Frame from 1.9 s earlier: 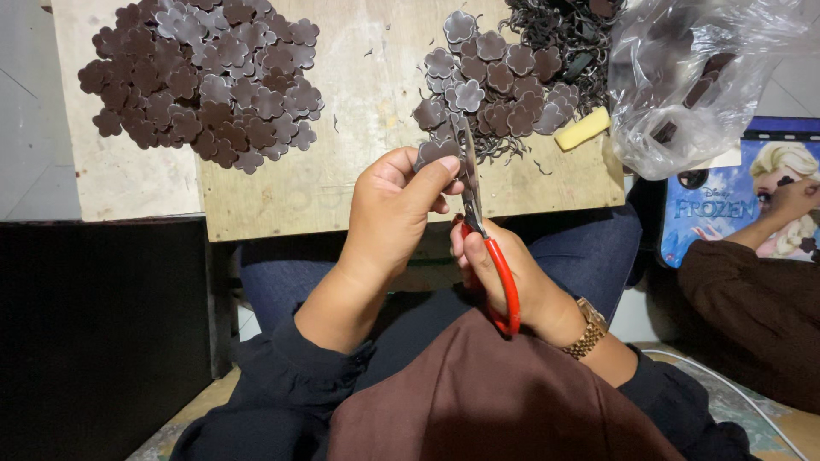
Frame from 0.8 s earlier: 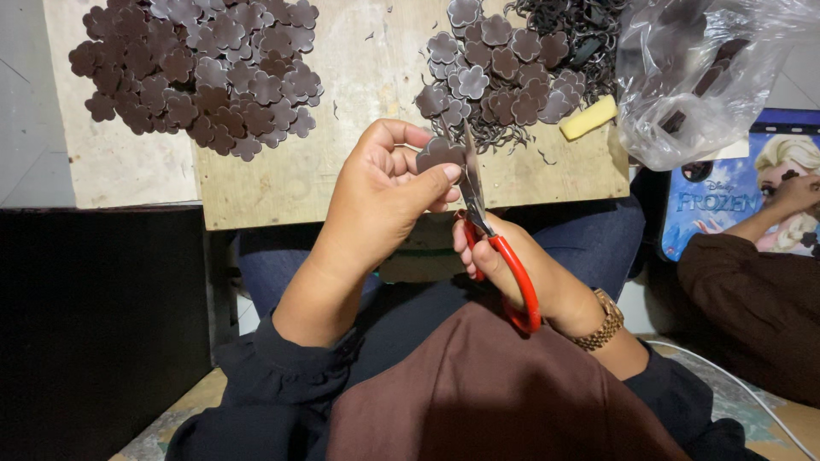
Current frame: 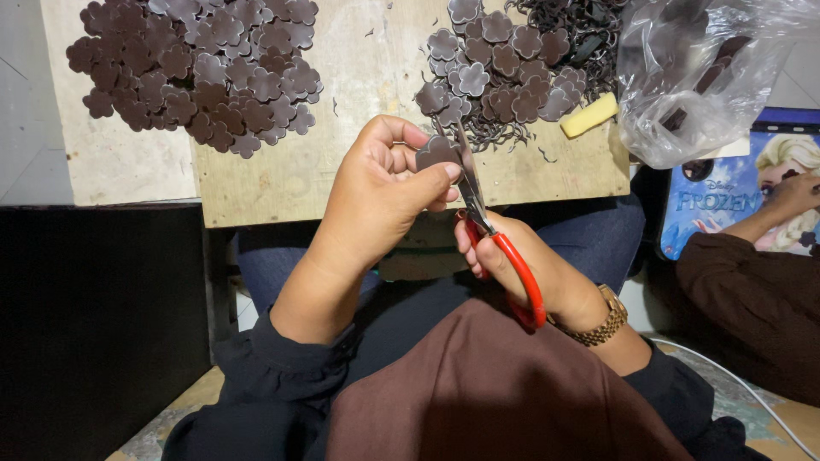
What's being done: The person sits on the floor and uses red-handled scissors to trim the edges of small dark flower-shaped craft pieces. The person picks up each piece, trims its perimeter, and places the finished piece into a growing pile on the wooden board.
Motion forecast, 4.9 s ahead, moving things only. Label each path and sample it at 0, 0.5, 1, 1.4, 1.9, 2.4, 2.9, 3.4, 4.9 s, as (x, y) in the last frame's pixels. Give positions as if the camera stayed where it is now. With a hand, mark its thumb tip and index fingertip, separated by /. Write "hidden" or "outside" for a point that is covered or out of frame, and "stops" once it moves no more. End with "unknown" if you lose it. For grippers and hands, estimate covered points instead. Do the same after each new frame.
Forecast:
dark brown flower-shaped piece: (438, 156) (448, 149) (449, 152) (448, 152) (451, 152) (444, 154) (446, 158) (443, 156) (462, 174)
left hand: (449, 168)/(426, 141) (451, 162)/(452, 173) (453, 168)/(452, 178) (449, 165)/(447, 178) (459, 170)/(449, 176) (454, 168)/(449, 179) (454, 175)/(446, 188) (451, 171)/(452, 175) (459, 183)/(455, 177)
right hand: (482, 244)/(464, 251) (486, 237)/(463, 246) (490, 242)/(475, 255) (492, 246)/(476, 257) (485, 244)/(475, 257) (487, 246)/(470, 257) (486, 258)/(469, 260) (479, 247)/(474, 257) (511, 265)/(459, 251)

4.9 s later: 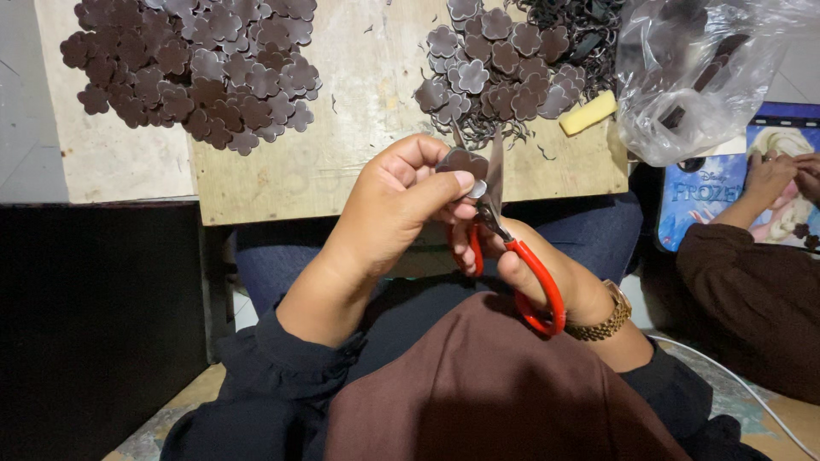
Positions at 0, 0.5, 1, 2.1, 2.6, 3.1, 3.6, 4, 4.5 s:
dark brown flower-shaped piece: (463, 170) (464, 176) (471, 172) (443, 173) (444, 164) (443, 168) (442, 167) (448, 159) (438, 161)
left hand: (460, 179)/(455, 173) (463, 182)/(462, 182) (472, 176)/(463, 180) (450, 173)/(449, 181) (451, 168)/(448, 153) (446, 176)/(432, 142) (447, 176)/(431, 140) (453, 173)/(438, 131) (444, 178)/(426, 133)
right hand: (512, 262)/(459, 248) (511, 258)/(465, 251) (501, 237)/(468, 244) (489, 243)/(459, 251) (488, 243)/(469, 250) (491, 256)/(461, 255) (484, 251)/(467, 253) (485, 237)/(470, 250) (483, 244)/(471, 257)

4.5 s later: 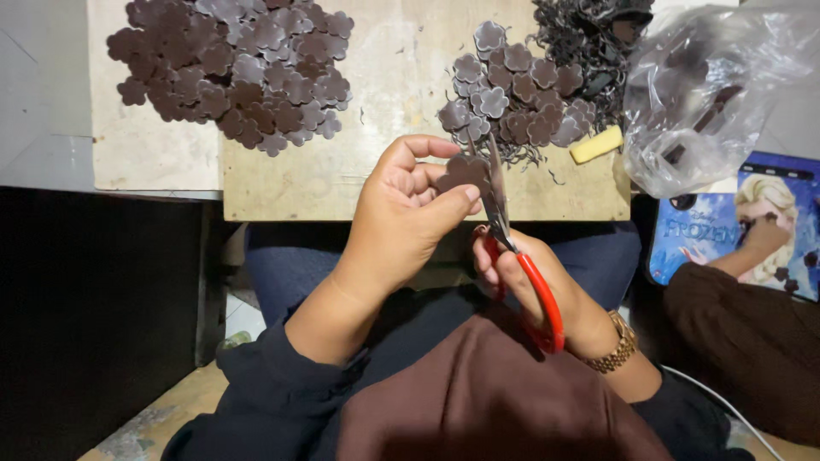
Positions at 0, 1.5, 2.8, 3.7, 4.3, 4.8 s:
red-handled scissors: (502, 239) (497, 258) (487, 253) (491, 250) stops
dark brown flower-shaped piece: (463, 178) (467, 198) (460, 207) (465, 209) stops
left hand: (467, 195)/(453, 152) (465, 207)/(448, 164) (464, 214)/(453, 203) (464, 214)/(460, 208) (467, 211)/(465, 205) (473, 209)/(470, 203)
right hand: (501, 259)/(484, 272) (510, 291)/(478, 287) (504, 285)/(460, 278) (501, 273)/(462, 277) (496, 265)/(467, 281) (506, 267)/(459, 260)

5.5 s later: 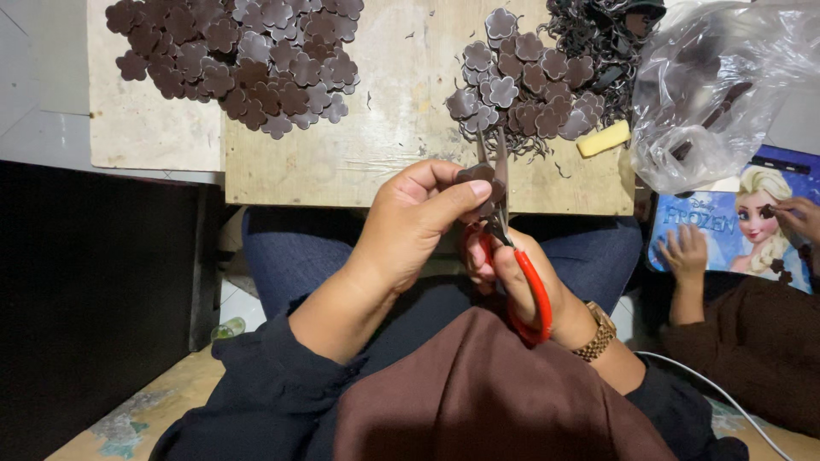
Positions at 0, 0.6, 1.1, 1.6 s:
dark brown flower-shaped piece: (477, 190) (484, 180) (461, 174) (460, 185)
left hand: (478, 186)/(477, 183) (484, 179)/(481, 183) (460, 181)/(463, 189) (465, 187)/(462, 199)
right hand: (506, 252)/(478, 263) (499, 238)/(481, 253) (499, 253)/(463, 255) (494, 253)/(465, 258)

